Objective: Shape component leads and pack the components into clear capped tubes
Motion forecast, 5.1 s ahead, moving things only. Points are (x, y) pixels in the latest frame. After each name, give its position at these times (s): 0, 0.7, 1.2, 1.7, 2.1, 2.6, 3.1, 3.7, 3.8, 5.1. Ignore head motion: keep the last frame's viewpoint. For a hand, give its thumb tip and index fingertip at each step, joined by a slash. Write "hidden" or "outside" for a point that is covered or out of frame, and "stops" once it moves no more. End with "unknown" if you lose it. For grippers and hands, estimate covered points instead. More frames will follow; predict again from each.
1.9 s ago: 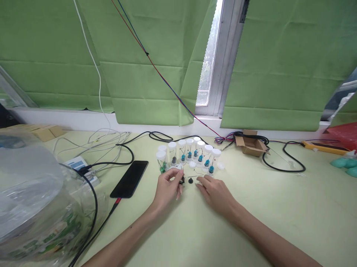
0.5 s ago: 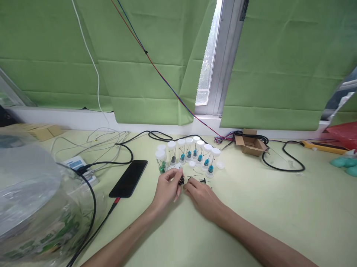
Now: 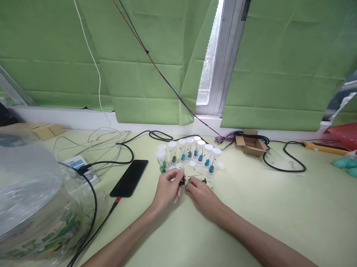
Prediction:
black components with wire leads: (182, 182) (185, 183) (185, 184) (188, 186) (190, 187) stops
left hand: (185, 170)/(185, 181) (189, 171)/(188, 182) (188, 171)/(188, 182) (191, 174)/(191, 184) (192, 175)/(193, 186) (193, 176)/(195, 187) (194, 175)/(196, 185) (193, 176)/(195, 188) (194, 176)/(196, 188) (194, 175)/(197, 184)
right hand: (189, 190)/(187, 195) (191, 188)/(189, 192) (192, 191)/(192, 195) (197, 180)/(196, 186) (199, 181)/(197, 187) (201, 182)/(199, 188) (203, 182)/(201, 188) (201, 189)/(197, 193) (201, 188)/(196, 192) (200, 178)/(200, 186)

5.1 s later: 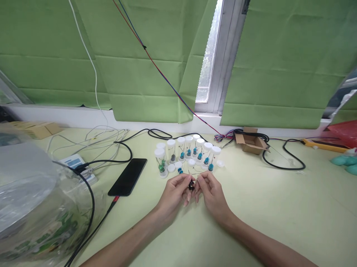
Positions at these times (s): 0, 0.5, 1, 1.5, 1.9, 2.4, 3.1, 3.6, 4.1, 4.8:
black components with wire leads: (191, 185) (191, 187) (193, 190) (193, 193) (194, 193) (194, 194) (193, 191) (191, 188) (189, 185) (189, 183)
left hand: (192, 174)/(196, 183) (193, 176)/(195, 184) (194, 177)/(195, 190) (195, 179)/(195, 192) (195, 180)/(195, 193) (196, 180)/(196, 191) (195, 178)/(196, 187) (194, 175)/(194, 187) (192, 174)/(191, 185) (191, 174)/(192, 184)
right hand: (199, 177)/(199, 184) (198, 177)/(199, 187) (196, 181)/(200, 191) (195, 184)/(198, 194) (194, 184)/(199, 194) (195, 184)/(199, 194) (193, 181)/(198, 190) (206, 172)/(209, 183) (210, 175)/(212, 182) (208, 179)/(209, 181)

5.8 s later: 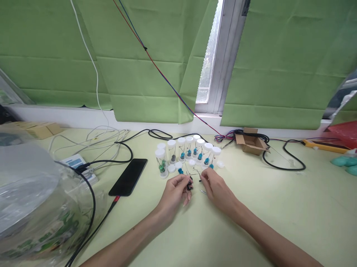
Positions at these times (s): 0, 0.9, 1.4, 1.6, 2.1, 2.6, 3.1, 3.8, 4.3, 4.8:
thin metal rod: (199, 175) (195, 180) (197, 182) (197, 183) (197, 183) (196, 183) (196, 182) (198, 178) stops
left hand: (192, 175)/(192, 184) (193, 175)/(194, 185) (194, 177)/(194, 186) (194, 177)/(194, 188) (195, 178)/(195, 187) (195, 177)/(195, 186) (195, 176)/(196, 186) (196, 182)/(198, 179) (195, 181)/(195, 178) (195, 180)/(194, 177)
right hand: (204, 177)/(203, 182) (198, 184)/(192, 177) (201, 180)/(203, 178) (200, 181)/(201, 181) (200, 181)/(201, 182) (201, 182)/(198, 188) (201, 184)/(199, 189) (204, 182)/(201, 186) (205, 182)/(201, 188) (202, 180)/(201, 185)

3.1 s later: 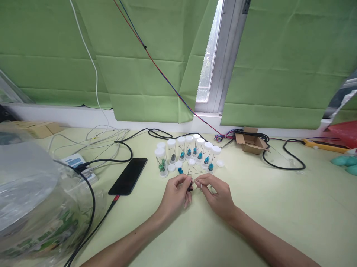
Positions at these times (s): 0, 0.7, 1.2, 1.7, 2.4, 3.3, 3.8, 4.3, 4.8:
black components with wire leads: (190, 186) (191, 180) (189, 178) stops
thin metal rod: (196, 182) (197, 177) stops
left hand: (195, 175)/(195, 186) (196, 181)/(198, 178) stops
right hand: (201, 183)/(198, 188) (204, 181)/(201, 185) (204, 181)/(201, 187) (202, 180)/(201, 184) (201, 175)/(206, 182) (202, 173)/(205, 179) (202, 174)/(201, 172) (202, 173)/(203, 179) (202, 172)/(204, 182)

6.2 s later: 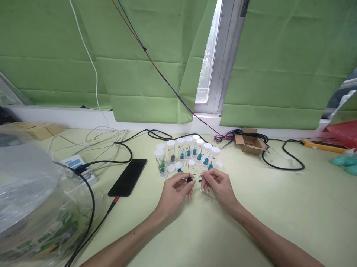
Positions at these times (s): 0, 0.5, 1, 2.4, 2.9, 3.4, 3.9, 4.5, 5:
right hand: (204, 172)/(204, 180) (205, 170)/(204, 180) (205, 171)/(205, 176) (202, 174)/(203, 182) (202, 173)/(204, 182) (202, 175)/(199, 172) (203, 173)/(202, 179) (205, 171)/(204, 176) (204, 172)/(204, 174)

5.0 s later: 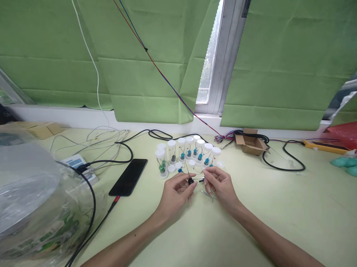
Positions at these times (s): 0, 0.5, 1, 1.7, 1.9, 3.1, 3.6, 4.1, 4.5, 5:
left hand: (198, 183)/(198, 177) (198, 184)/(199, 184) (195, 180)/(193, 181) (196, 182)/(196, 180) (196, 181)/(196, 181) (200, 185)/(201, 186) (201, 182)/(201, 184) stops
right hand: (205, 172)/(205, 174) (206, 171)/(205, 175) (205, 175)/(201, 175) (204, 175)/(201, 179) (203, 174)/(201, 178) (207, 175)/(209, 186) (207, 177)/(205, 181) (208, 178)/(203, 176) (207, 177)/(208, 186) (207, 177)/(211, 188)

